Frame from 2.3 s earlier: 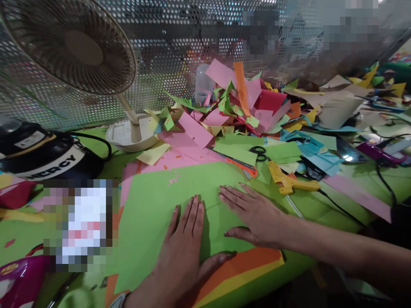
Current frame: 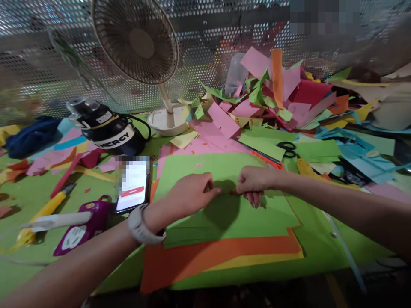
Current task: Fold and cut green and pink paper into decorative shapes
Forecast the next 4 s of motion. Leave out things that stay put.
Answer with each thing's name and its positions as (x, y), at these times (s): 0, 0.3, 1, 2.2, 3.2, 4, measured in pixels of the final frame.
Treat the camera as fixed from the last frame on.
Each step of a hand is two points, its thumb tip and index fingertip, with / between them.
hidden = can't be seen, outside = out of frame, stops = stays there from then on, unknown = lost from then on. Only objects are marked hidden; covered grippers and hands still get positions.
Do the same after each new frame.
folded green paper: (228, 194) (228, 195) (227, 195) (222, 200) (230, 185) (218, 188)
left hand: (220, 189)/(210, 192) (225, 191)/(215, 199) (226, 197)/(211, 203) (194, 207)/(174, 207) (231, 169)/(221, 179) (221, 171)/(216, 179)
right hand: (230, 194)/(248, 199) (226, 196)/(247, 198) (224, 196)/(247, 198) (252, 185)/(264, 188) (259, 193)/(242, 188) (230, 201)/(212, 203)

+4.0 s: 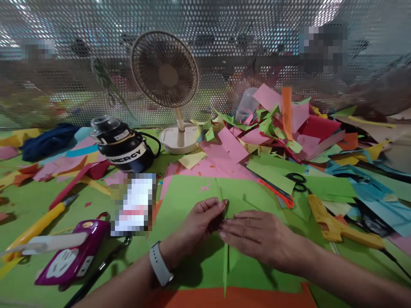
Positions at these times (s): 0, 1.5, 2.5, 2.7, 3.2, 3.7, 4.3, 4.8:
folded green paper: (225, 224) (229, 203) stops
left hand: (230, 205)/(223, 211) (225, 202)/(219, 208) (226, 208)/(217, 207) (226, 208)/(216, 209) (237, 217)/(230, 205) (238, 216)/(230, 204) (239, 215)/(229, 214) (238, 216)/(229, 201)
right hand: (238, 242)/(218, 242) (237, 208)/(238, 209) (241, 206)/(244, 213) (242, 205)/(245, 214) (240, 200)/(241, 211) (242, 202)/(243, 212) (245, 202)/(246, 218) (242, 204)/(247, 214)

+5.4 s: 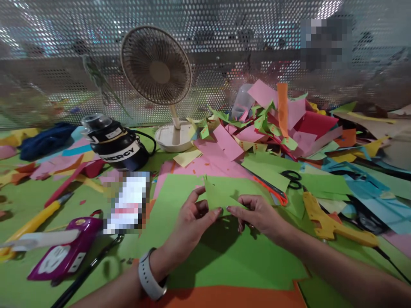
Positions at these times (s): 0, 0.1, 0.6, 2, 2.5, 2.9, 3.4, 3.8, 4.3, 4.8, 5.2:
folded green paper: (220, 198) (220, 199) (217, 201) (211, 223) (235, 211) (223, 244) (236, 210) (224, 208) (218, 204) (216, 201) (215, 202)
black-handled scissors: (287, 179) (287, 179) (287, 179) (287, 179) (287, 179) (287, 179) (287, 179) (287, 176) (287, 172) (299, 166) (322, 168)
left hand: (224, 210)/(210, 189) (224, 209)/(211, 189) (227, 217)/(217, 197) (219, 246)/(218, 221) (208, 224)/(209, 206) (229, 231)/(228, 221) (221, 216)/(211, 207) (219, 219)/(201, 229) (213, 211)/(202, 219) stops
right hand: (226, 209)/(236, 219) (226, 208)/(235, 219) (225, 210)/(233, 218) (221, 241)/(239, 246) (241, 231)/(259, 243) (239, 251)/(236, 232) (244, 209)/(255, 222) (269, 189)/(267, 195) (284, 176)/(284, 171) (310, 165)/(304, 163) (319, 174)/(332, 174)

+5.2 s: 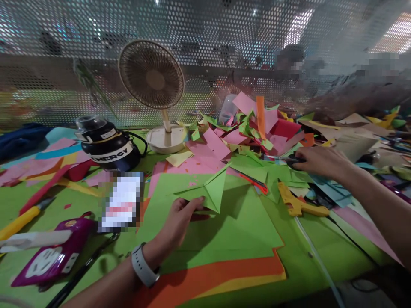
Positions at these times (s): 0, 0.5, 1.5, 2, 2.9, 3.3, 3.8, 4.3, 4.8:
folded green paper: (209, 191) (188, 180) (195, 185) (195, 184) (193, 183) (196, 185) (196, 185) (198, 188) (199, 188)
black-handled scissors: (290, 161) (229, 213) (220, 214) stops
left hand: (206, 197)/(198, 205) (186, 187)/(181, 200) (192, 193)/(185, 204) (191, 192)/(184, 203) (192, 189)/(184, 203) (196, 192)/(187, 208) (198, 193)/(185, 212) (201, 194)/(191, 213) (201, 196)/(194, 215)
right hand: (288, 166)/(297, 165) (220, 223)/(233, 232) (215, 227)/(230, 230) (215, 229)/(231, 230) (215, 223)/(229, 231) stops

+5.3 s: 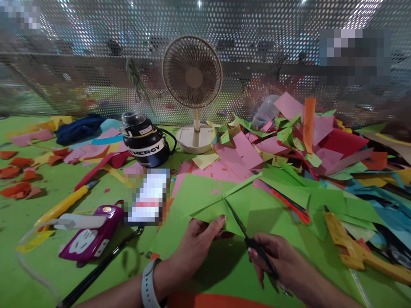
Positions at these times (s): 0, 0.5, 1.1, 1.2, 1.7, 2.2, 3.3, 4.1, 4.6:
folded green paper: (228, 206) (227, 207) (228, 205) (229, 206) (211, 192) (217, 197) (231, 228) (239, 236) (237, 233)
black-handled scissors: (249, 241) (249, 242) (249, 243) (249, 242) (267, 233) outside (295, 199) stops
left hand: (229, 217)/(220, 242) (229, 217)/(221, 240) (231, 218)/(224, 238) (230, 219)/(223, 237) (214, 202)/(209, 206) (216, 208)/(212, 210) (227, 231)/(213, 238) (226, 234)/(229, 232) (216, 227)/(224, 228)
right hand: (240, 253)/(255, 261) (241, 254)/(254, 262) (241, 253)/(256, 263) (241, 253)/(256, 262) (275, 258)/(275, 257) outside (290, 210)/(285, 198) (259, 241)/(250, 242) (245, 230)/(243, 229)

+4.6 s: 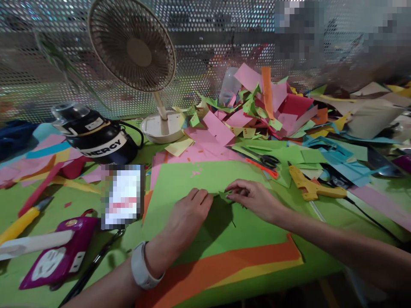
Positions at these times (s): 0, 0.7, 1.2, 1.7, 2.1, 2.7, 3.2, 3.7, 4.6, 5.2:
left hand: (202, 203)/(210, 201) (205, 215)/(218, 205) (209, 219)/(220, 208) (207, 219)/(222, 206) (224, 228)/(228, 207) (237, 239)/(228, 207) (236, 238)/(228, 210) (236, 237)/(228, 208) (237, 239)/(229, 207) (237, 241)/(228, 211)
right hand: (228, 197)/(226, 197) (229, 196)/(228, 189) (230, 196)/(227, 189) (230, 197)/(225, 189) (228, 197)/(224, 186) (229, 196)/(224, 186) (234, 197)/(228, 190) (234, 226)/(227, 197) (240, 224)/(234, 197) (230, 206)/(246, 210)

